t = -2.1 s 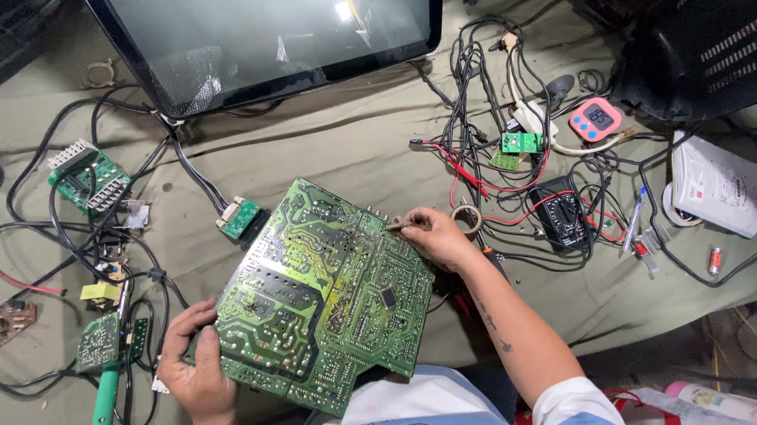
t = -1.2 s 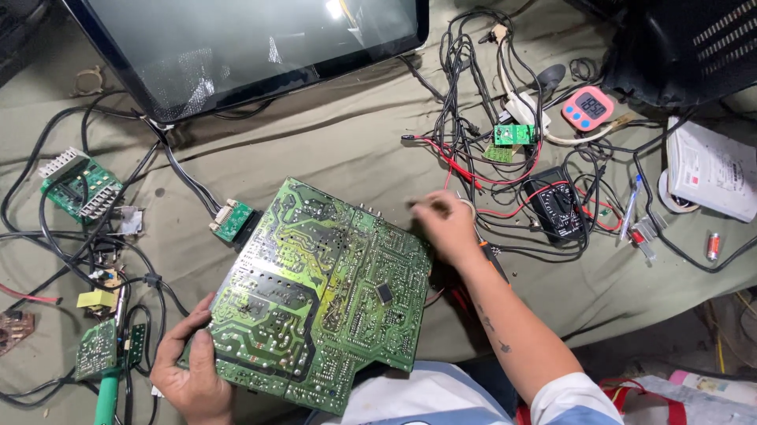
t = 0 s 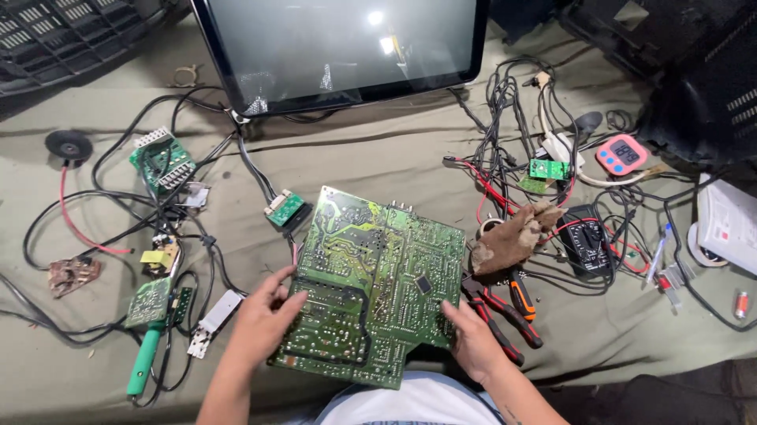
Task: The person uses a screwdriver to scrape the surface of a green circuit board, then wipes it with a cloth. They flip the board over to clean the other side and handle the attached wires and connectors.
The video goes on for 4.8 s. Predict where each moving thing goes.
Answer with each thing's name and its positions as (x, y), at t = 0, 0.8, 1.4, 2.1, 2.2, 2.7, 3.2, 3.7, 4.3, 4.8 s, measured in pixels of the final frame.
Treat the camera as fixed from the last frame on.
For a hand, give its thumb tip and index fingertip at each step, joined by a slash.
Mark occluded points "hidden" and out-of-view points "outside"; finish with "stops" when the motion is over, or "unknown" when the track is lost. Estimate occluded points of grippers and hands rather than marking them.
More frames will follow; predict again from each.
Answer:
large green circuit board: (374, 287) (379, 198) (386, 194) (382, 198) (387, 195) stops
orange and black screwdriver: (515, 286) hidden hidden (505, 274) (503, 278) (571, 280) (419, 287) (426, 287) (430, 281) (413, 307)
left hand: (303, 294)/(294, 266) (327, 241)/(289, 217) (349, 216)/(319, 199) (347, 229)/(318, 202) (352, 235)/(326, 204) (378, 282)/(368, 243) (392, 277)/(380, 238) (387, 277)/(382, 237) (387, 278)/(383, 239) (381, 272)/(390, 246)
right hand: (443, 305)/(435, 288) (444, 208)/(462, 188) (439, 193)/(458, 178) (508, 282)/(516, 272) (499, 287)/(515, 265) (575, 288)/(576, 268) (425, 295)/(417, 271) (428, 296)/(424, 265) (429, 293)/(440, 268) (406, 310)/(406, 297)

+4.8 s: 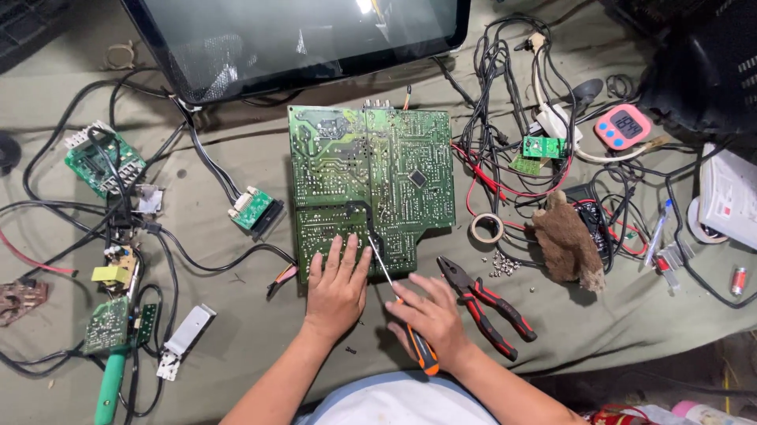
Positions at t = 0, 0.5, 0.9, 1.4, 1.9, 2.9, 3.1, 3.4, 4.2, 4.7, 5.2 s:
orange and black screwdriver: (401, 306) (404, 295) (407, 306) (410, 304) (414, 296) (418, 305) (417, 307) (416, 309) (420, 308) (427, 302) (433, 303)
right hand: (391, 320)/(390, 307) (393, 308)/(393, 298) (396, 323)/(395, 312) (399, 319)/(398, 307) (401, 314)/(403, 300) (404, 323)/(406, 308) (404, 326)/(406, 311) (404, 325)/(405, 312) (408, 326)/(409, 312) (414, 320)/(415, 306) (421, 320)/(421, 306)

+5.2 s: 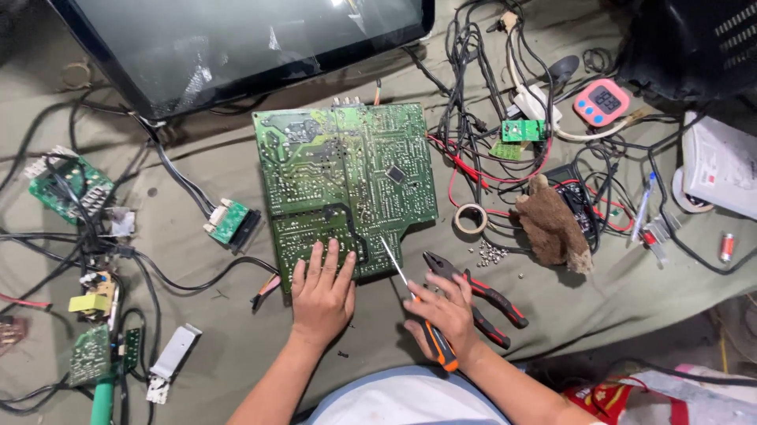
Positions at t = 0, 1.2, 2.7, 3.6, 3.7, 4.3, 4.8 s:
orange and black screwdriver: (418, 302) (414, 316) (395, 302) (390, 309) (392, 304) (390, 308) (383, 315)
right hand: (406, 320)/(406, 306) (402, 335)/(402, 320) (387, 326)/(385, 309) (382, 330)/(380, 316) (384, 324)/(381, 310) (383, 324)/(377, 312) (376, 328)/(372, 321)

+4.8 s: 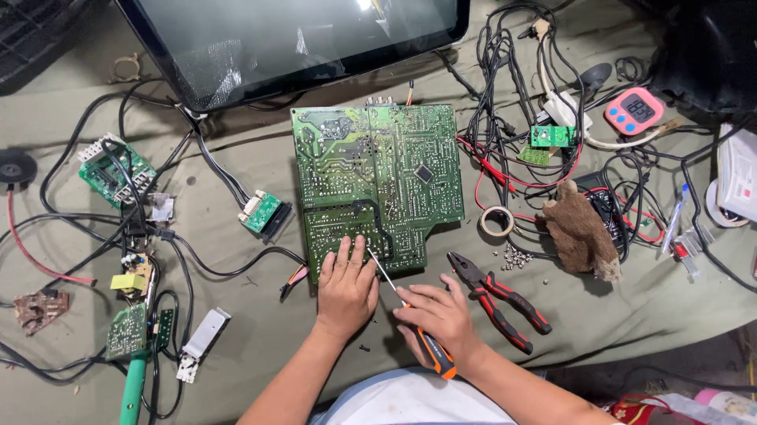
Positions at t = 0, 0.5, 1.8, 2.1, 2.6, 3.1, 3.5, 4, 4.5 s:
orange and black screwdriver: (409, 311) (404, 311) (402, 310) (401, 310) (402, 310) (403, 310) (410, 296) stops
left hand: (374, 273)/(374, 261) (373, 273)/(374, 262) (336, 264)/(319, 237) stops
right hand: (402, 322)/(398, 315) (398, 320)/(393, 317) (395, 326)/(388, 317) (395, 325)/(390, 315) (393, 325)/(389, 314) (394, 325)/(391, 315) (402, 313)/(399, 299) (401, 304)/(398, 294) (405, 305)/(402, 296)

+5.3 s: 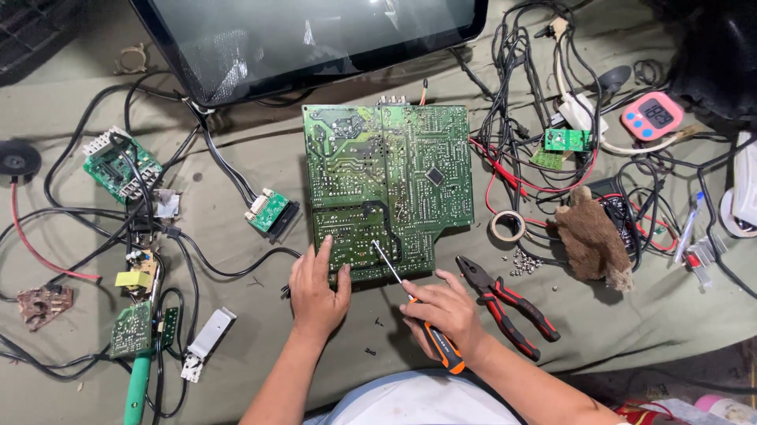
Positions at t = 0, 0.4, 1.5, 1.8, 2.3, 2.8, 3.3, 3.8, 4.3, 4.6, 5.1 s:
orange and black screwdriver: (415, 303) (414, 314) (416, 331) (422, 327) (412, 342) (420, 333) (376, 321) (379, 314) (376, 325) (378, 326) (362, 332)
left hand: (344, 265)/(329, 239) (345, 266)/(329, 238) (345, 271)/(332, 243) (347, 270)/(333, 243) (317, 266)/(314, 239) (318, 264)/(317, 246) (321, 267)/(320, 252) stops
right hand: (407, 315)/(405, 311) (405, 322)/(403, 317) (404, 340)/(406, 336) (409, 336)/(409, 328) (402, 353)/(399, 346) (409, 347)/(409, 336) (366, 338)/(365, 330) (369, 327)/(367, 323) (366, 339)/(364, 334) (367, 344)/(365, 333) (353, 337)/(351, 338)

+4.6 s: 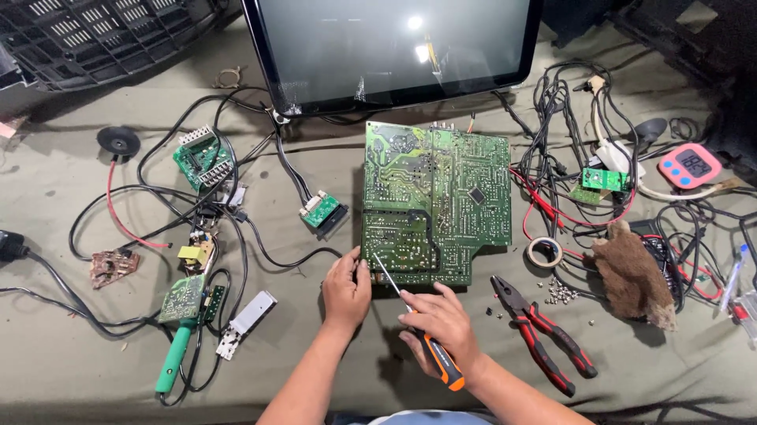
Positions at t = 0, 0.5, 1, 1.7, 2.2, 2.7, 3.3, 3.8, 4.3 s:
brown cloth: (633, 275) (633, 275) (633, 275) (633, 275) (633, 275) (633, 275) (633, 275) (633, 275) (617, 260)
orange and black screwdriver: (415, 316) (399, 319) (404, 321) (430, 319) (432, 323) (481, 340) (543, 328) (530, 329) (544, 335)
right hand: (403, 333)/(402, 322) (390, 324)/(389, 324) (395, 328)/(394, 326) (422, 324)/(416, 318) (422, 335)/(417, 324) (471, 347)/(463, 333) (522, 333)/(526, 317) (534, 350)/(512, 305) (605, 285)/(645, 254)

